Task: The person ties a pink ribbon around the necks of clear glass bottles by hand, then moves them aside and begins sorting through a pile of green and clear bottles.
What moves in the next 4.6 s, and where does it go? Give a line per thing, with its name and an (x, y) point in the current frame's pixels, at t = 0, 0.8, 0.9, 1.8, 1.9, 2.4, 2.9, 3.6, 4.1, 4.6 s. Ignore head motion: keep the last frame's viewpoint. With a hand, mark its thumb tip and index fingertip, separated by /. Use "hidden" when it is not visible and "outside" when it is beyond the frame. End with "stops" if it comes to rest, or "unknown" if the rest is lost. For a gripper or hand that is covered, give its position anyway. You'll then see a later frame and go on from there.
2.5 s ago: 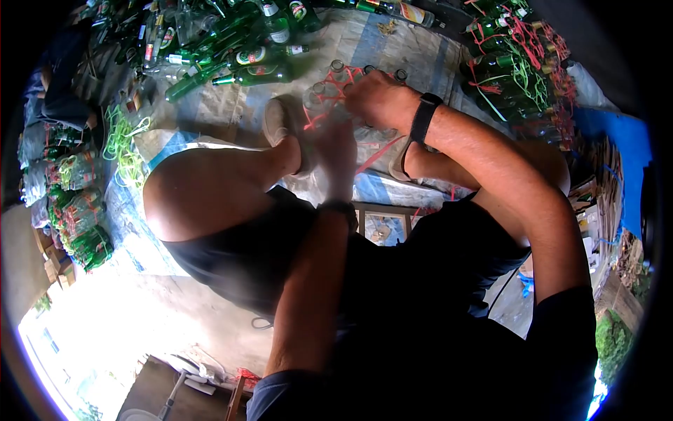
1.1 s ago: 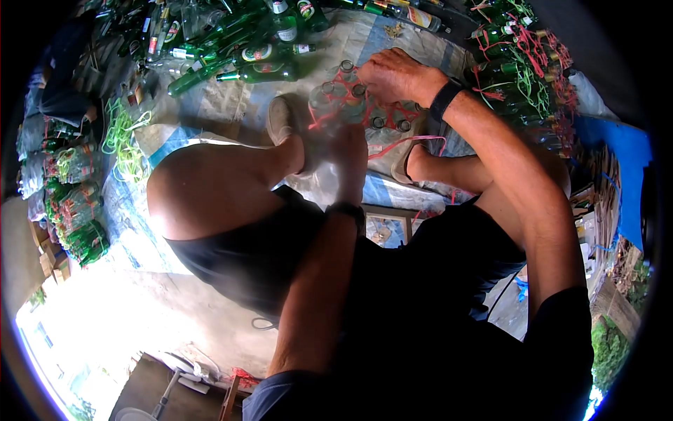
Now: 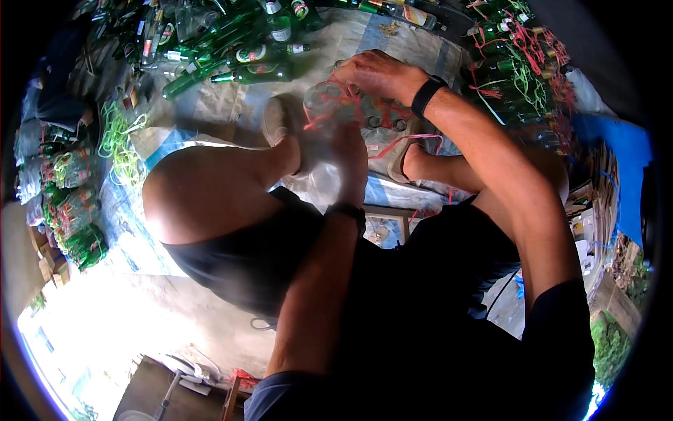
left hand: (354, 120)/(356, 124) (348, 118)/(350, 125) (351, 124)/(346, 118) (353, 125)/(354, 127) (351, 125)/(353, 128) (344, 123)/(344, 122) (334, 124)/(334, 124) (337, 130)/(335, 129) (330, 128)/(328, 128) (343, 125)/(340, 105)
right hand: (355, 82)/(350, 79) (347, 80)/(343, 76) (348, 79)/(343, 75) (358, 77)/(359, 73) (360, 79)/(361, 76) (361, 77)/(362, 78) (357, 95)/(361, 90) (357, 106)/(361, 94) (358, 111)/(361, 103) (382, 128)/(377, 105)

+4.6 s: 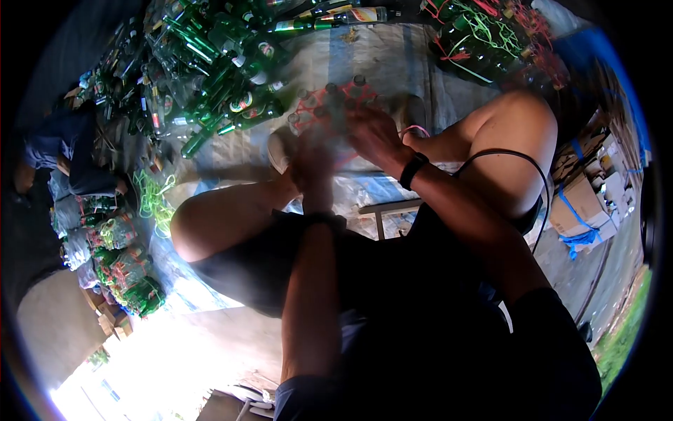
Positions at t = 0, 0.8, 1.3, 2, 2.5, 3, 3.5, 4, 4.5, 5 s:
left hand: (320, 140)/(313, 124) (319, 141)/(314, 128) (334, 142)/(323, 133) (331, 162)/(324, 149) (337, 149)/(340, 136) (338, 143)/(338, 145) (333, 137)/(329, 138) stops
right hand: (354, 130)/(341, 113) (370, 127)/(361, 115) (369, 117)/(357, 99) (331, 166)/(338, 164) (338, 157)/(338, 154) (341, 151)/(342, 150) (346, 123)/(351, 133) (340, 115)/(342, 122) (335, 116)/(345, 118) (332, 119)/(340, 117)

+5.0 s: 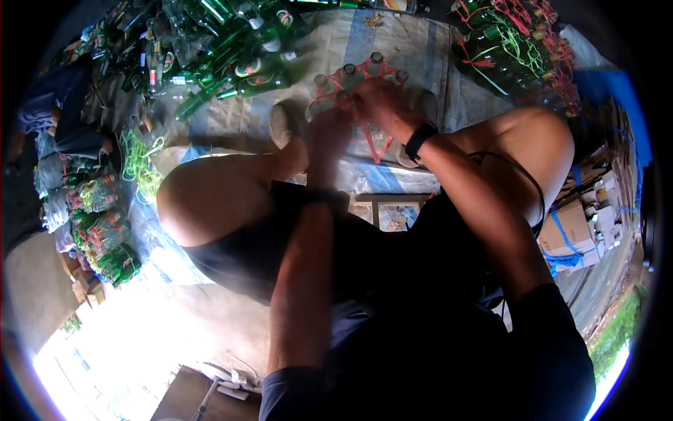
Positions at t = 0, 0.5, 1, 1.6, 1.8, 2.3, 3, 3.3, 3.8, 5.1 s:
right hand: (352, 98)/(360, 97) (344, 107)/(356, 100) (347, 106)/(360, 106) (341, 105)/(358, 107) (345, 107)/(358, 110) (359, 103)/(356, 101) (347, 111)/(354, 110) (346, 109)/(350, 109) (354, 115)/(354, 113) (366, 154)/(371, 156)

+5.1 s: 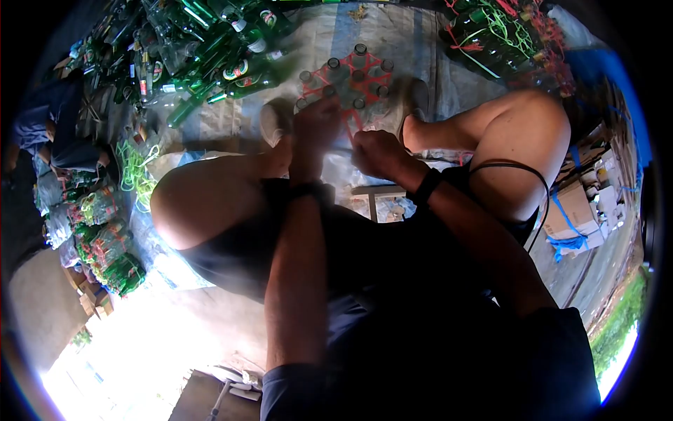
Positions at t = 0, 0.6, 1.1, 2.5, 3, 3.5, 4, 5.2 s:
bundle of clear glass bottles tied with pink ribbon: (345, 89) (344, 89) (345, 89) (350, 95) (353, 97) (342, 92) (342, 90) (417, 53)
left hand: (343, 106)/(338, 99) (340, 107)/(338, 102) (344, 109)/(341, 105) (338, 111)/(335, 105) (302, 21)/(305, 14) (250, 15)/(261, 11) (267, 2)/(283, 4) outside
right hand: (356, 147)/(362, 148) (359, 150)/(364, 149) (359, 150)/(364, 151) (360, 166)/(362, 163) (370, 87)/(369, 81) (338, 98)/(350, 77) (353, 90)/(354, 79) (437, 41)/(427, 34)

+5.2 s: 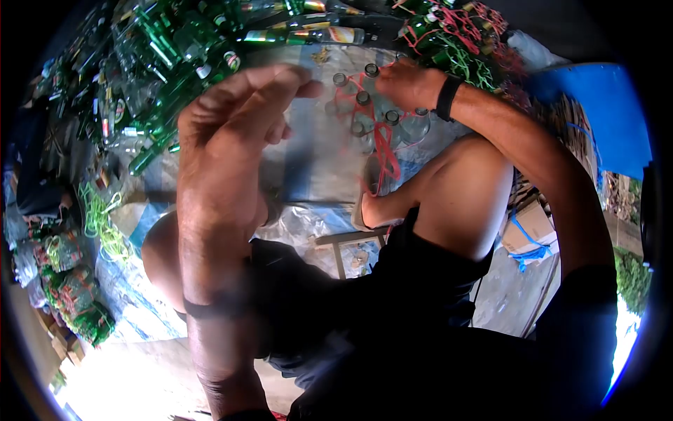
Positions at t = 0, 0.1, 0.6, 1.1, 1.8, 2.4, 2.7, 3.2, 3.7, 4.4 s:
bundle of clear glass bottles tied with pink ribbon: (381, 105) (395, 97) (447, 109) (472, 143) (478, 152) (491, 153) (501, 157) stops
left hand: (293, 74)/(302, 72) (301, 72)/(309, 72) (302, 79)/(307, 76) (315, 82)/(312, 78) (316, 93)/(313, 88) (321, 99)/(316, 87) (293, 116)/(291, 94) (172, 279)/(175, 268) (271, 309)/(267, 303) (389, 214)/(372, 191)
right hand: (402, 95)/(393, 88) (414, 90)/(409, 83) (460, 113)/(455, 104) (486, 144)/(486, 143) (497, 152)/(495, 150) (509, 150)/(509, 145) (499, 182)/(497, 175) (438, 251)/(437, 242) (342, 217)/(333, 190) (452, 201)/(476, 180)

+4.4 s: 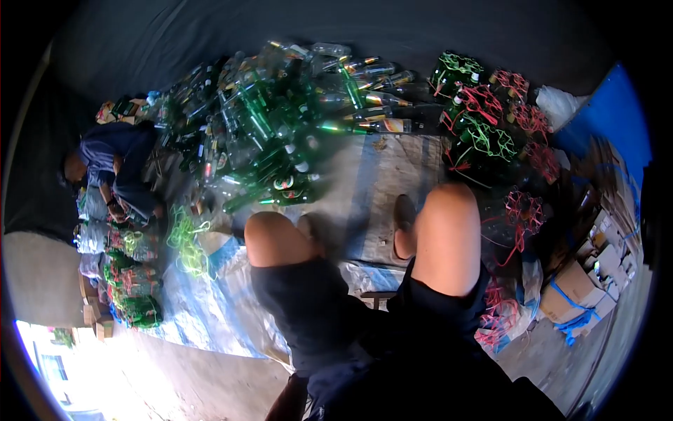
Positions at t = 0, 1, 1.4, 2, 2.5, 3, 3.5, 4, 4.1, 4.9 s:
left hand: (376, 234)/(368, 220) (408, 218)/(400, 200) (291, 243)/(292, 238) (346, 226)/(327, 185) unknown
right hand: (411, 221)/(430, 208) (469, 291)/(465, 287) (488, 252)/(485, 245) (440, 232)/(454, 184) unknown

